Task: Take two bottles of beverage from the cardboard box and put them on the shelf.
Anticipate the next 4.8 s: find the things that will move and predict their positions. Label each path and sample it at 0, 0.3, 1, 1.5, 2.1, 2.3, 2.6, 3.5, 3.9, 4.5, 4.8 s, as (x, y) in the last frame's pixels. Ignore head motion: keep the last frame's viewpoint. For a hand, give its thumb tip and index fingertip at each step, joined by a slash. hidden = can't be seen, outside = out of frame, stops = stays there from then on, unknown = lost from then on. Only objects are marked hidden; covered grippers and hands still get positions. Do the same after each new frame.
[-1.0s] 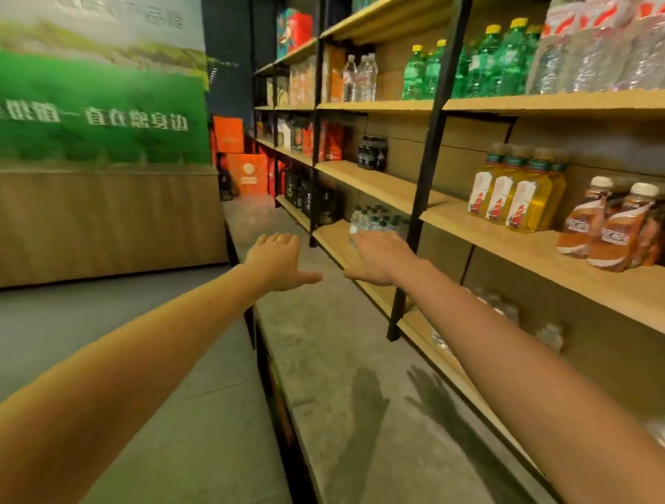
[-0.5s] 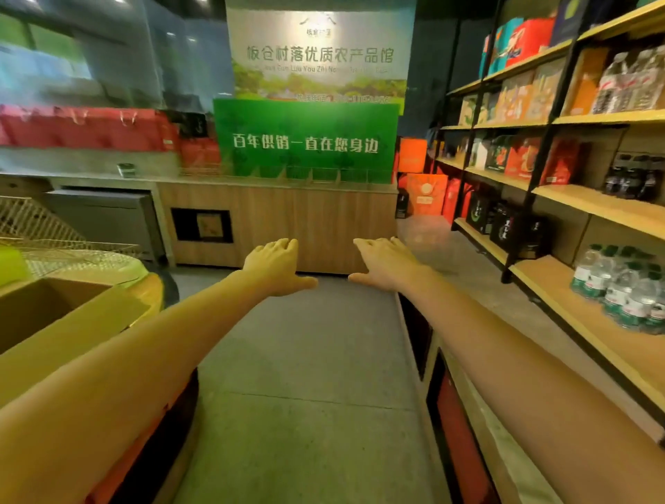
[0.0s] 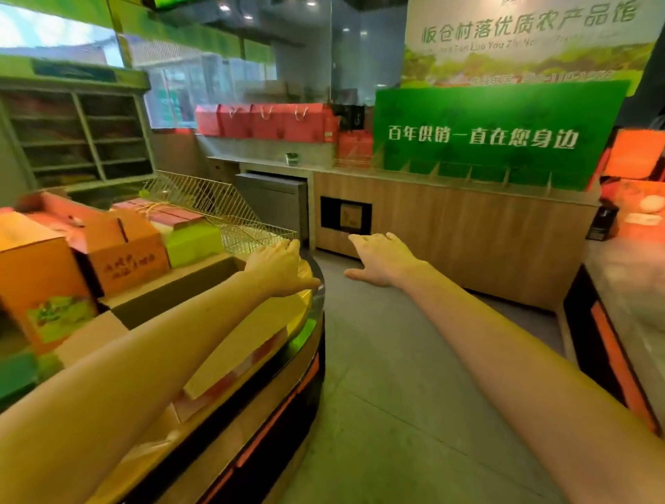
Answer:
Nescafe coffee bottle: hidden hidden (180, 361) (180, 361) (180, 361) (180, 361) (179, 374) (166, 342) (167, 281) (271, 387) hidden
Nescafe coffee bottle: hidden hidden (168, 365) (168, 365) (168, 365) (168, 365) (164, 364) (156, 333) (144, 267) (197, 355) hidden
left hand: (322, 276)/(299, 239) (297, 248)/(276, 217) (225, 235)/(199, 220) (170, 256)/(132, 245) (161, 306)/(132, 318) (174, 331)/(164, 350) (177, 364)/(179, 386) (159, 336)/(154, 346) (149, 267)/(137, 276) (249, 350)/(237, 371) unknown
right hand: (343, 271)/(350, 234) (313, 242)/(315, 215) (238, 233)/(232, 215) (177, 251)/(160, 237) (161, 306)/(131, 305) (164, 331)/(135, 335) (170, 354)/(143, 361) (159, 330)/(143, 331) (137, 264)/(120, 263) (193, 348)/(160, 364) unknown

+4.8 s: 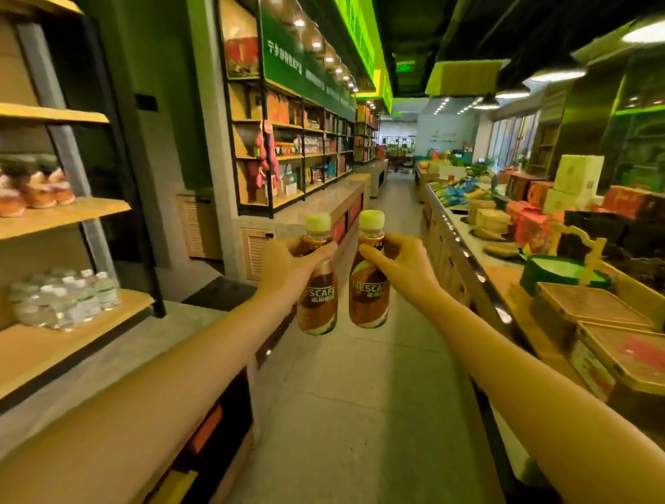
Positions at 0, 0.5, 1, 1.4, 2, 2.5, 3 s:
Nescafe coffee bottle: (317, 277) (169, 218) (97, 198) (71, 185) (58, 183) (53, 185) (42, 191)
Nescafe coffee bottle: (369, 272) (202, 215) (124, 194) (96, 181) (74, 183) (70, 184) (65, 189)
left hand: (333, 242)/(325, 236) (173, 189)/(167, 190) (101, 179)/(96, 177) (75, 165)/(64, 164) (59, 167)/(52, 166) (57, 170)/(37, 169) (64, 204)/(48, 210)
right hand: (362, 248)/(362, 245) (187, 196)/(187, 193) (114, 180)/(110, 177) (88, 166)/(84, 166) (67, 169)/(63, 168) (68, 173)/(64, 166) (69, 200)/(72, 201)

